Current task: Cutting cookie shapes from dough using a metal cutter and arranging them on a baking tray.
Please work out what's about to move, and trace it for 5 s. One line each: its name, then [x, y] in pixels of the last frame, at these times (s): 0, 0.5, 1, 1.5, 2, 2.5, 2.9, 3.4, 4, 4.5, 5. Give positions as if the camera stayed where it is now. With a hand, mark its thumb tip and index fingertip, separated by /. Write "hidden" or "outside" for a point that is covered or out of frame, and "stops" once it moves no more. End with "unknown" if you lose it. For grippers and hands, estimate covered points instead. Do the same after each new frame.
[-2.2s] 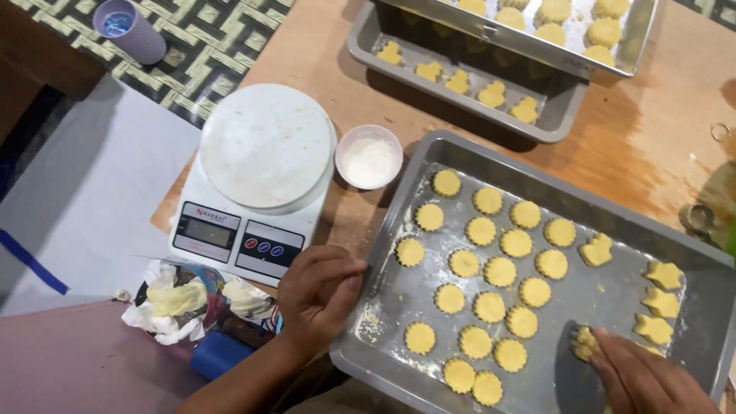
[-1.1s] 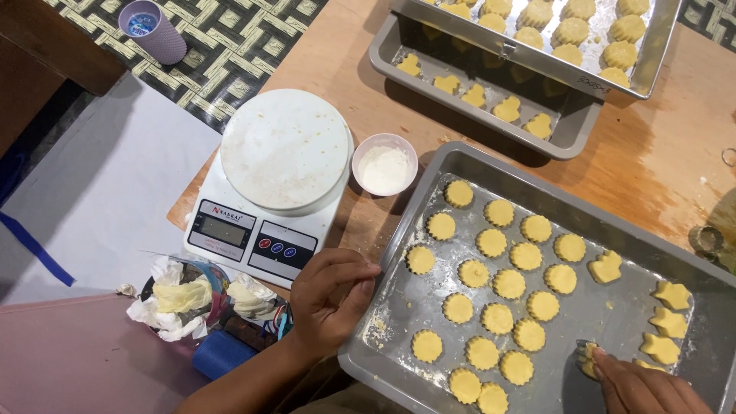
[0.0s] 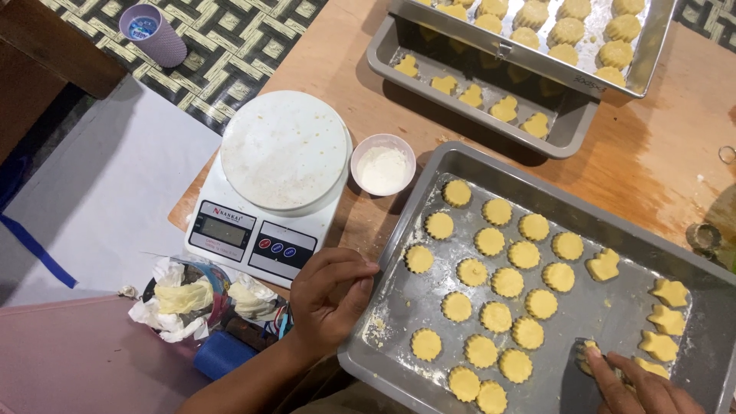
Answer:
left hand: [368, 277]/[374, 268] [369, 277]/[373, 269] [368, 276]/[373, 268] [369, 276]/[373, 267] [369, 277]/[374, 268] [369, 276]/[375, 268] [369, 277]/[375, 268] [374, 287]/[380, 272] outside/[401, 297] [363, 366]/[384, 250] [377, 332]/[382, 244]
right hand: outside/[585, 354] outside/[584, 351] [602, 404]/[592, 349] [603, 384]/[608, 355] [580, 370]/[599, 353] [581, 378]/[594, 346] [579, 377]/[587, 345] [602, 401]/[603, 361] [696, 412]/[707, 402] [642, 396]/[659, 405] outside/[652, 377]

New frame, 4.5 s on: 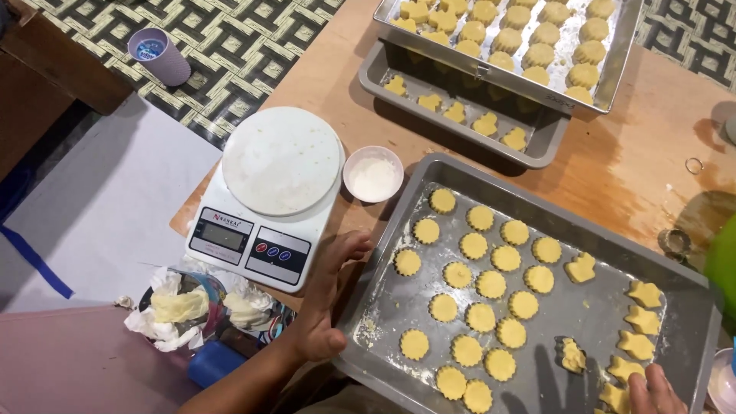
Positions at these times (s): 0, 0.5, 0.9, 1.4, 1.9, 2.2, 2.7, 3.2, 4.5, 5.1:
left hand: [336, 338]/[359, 240] [351, 312]/[359, 236] stops
right hand: [622, 396]/[637, 404] outside/[620, 369] outside/[617, 365] outside/[614, 365] outside/[611, 365] outside/[608, 363] outside/[605, 364] outside/[604, 363] outside/[598, 363] outside/[597, 364]

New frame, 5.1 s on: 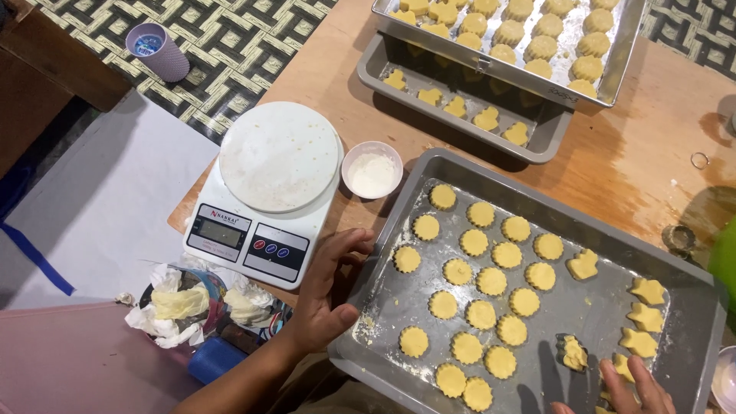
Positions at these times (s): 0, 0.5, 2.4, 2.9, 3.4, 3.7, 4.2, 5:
left hand: [352, 309]/[362, 234] [351, 311]/[364, 235] [356, 275]/[361, 228] [356, 274]/[361, 227] [357, 278]/[362, 230] [362, 278]/[366, 232] [352, 268]/[352, 220] [351, 269]/[347, 219]

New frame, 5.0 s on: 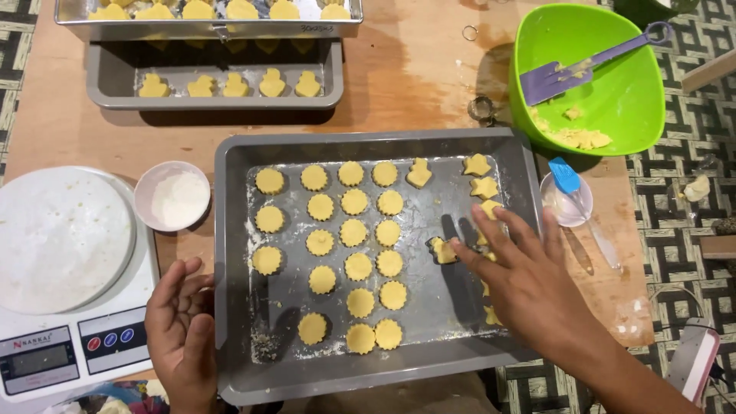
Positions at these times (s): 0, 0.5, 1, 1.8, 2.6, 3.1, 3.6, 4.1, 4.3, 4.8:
right hand: [502, 289]/[452, 245] [499, 295]/[449, 256] [502, 279]/[436, 245] [500, 285]/[447, 245] [502, 276]/[440, 240] [503, 266]/[436, 231] [503, 276]/[435, 239] [501, 275]/[439, 247] [501, 279]/[438, 248] [498, 281]/[444, 241]

